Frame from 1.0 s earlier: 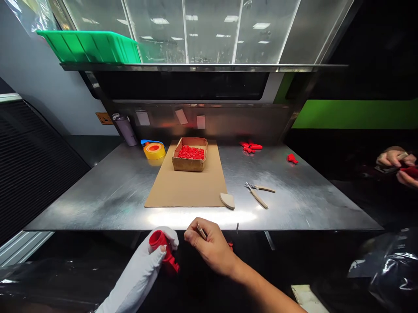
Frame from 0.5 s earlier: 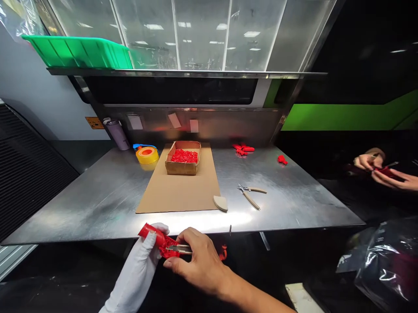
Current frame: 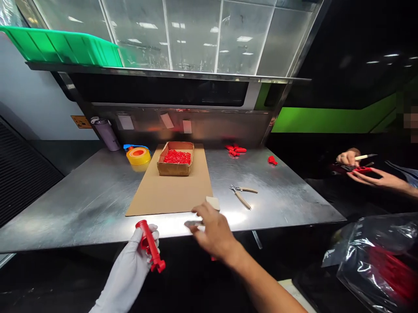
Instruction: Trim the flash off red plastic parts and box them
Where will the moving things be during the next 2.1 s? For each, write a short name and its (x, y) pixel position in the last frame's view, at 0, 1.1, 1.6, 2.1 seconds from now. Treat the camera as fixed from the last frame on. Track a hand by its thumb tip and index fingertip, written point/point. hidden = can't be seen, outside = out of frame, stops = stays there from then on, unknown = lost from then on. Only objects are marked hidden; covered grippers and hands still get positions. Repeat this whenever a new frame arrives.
metal trimming knife: (195, 223) (149, 305) (152, 299) (159, 282)
cream wedge-shaped pad: (213, 203) (140, 281) (138, 280) (142, 269)
right hand: (190, 230)/(192, 215) (158, 270)/(157, 271) (154, 271)/(153, 272) (159, 269)/(155, 269)

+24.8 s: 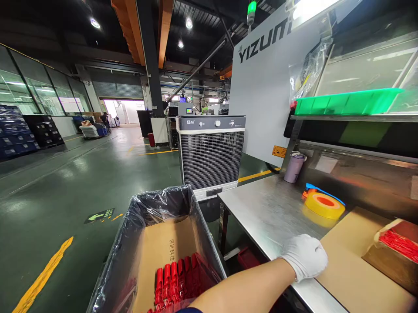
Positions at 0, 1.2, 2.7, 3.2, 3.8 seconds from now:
left hand: (324, 252)/(326, 255) (332, 247)/(327, 253) (329, 257)/(321, 257) (329, 244)/(324, 245) unknown

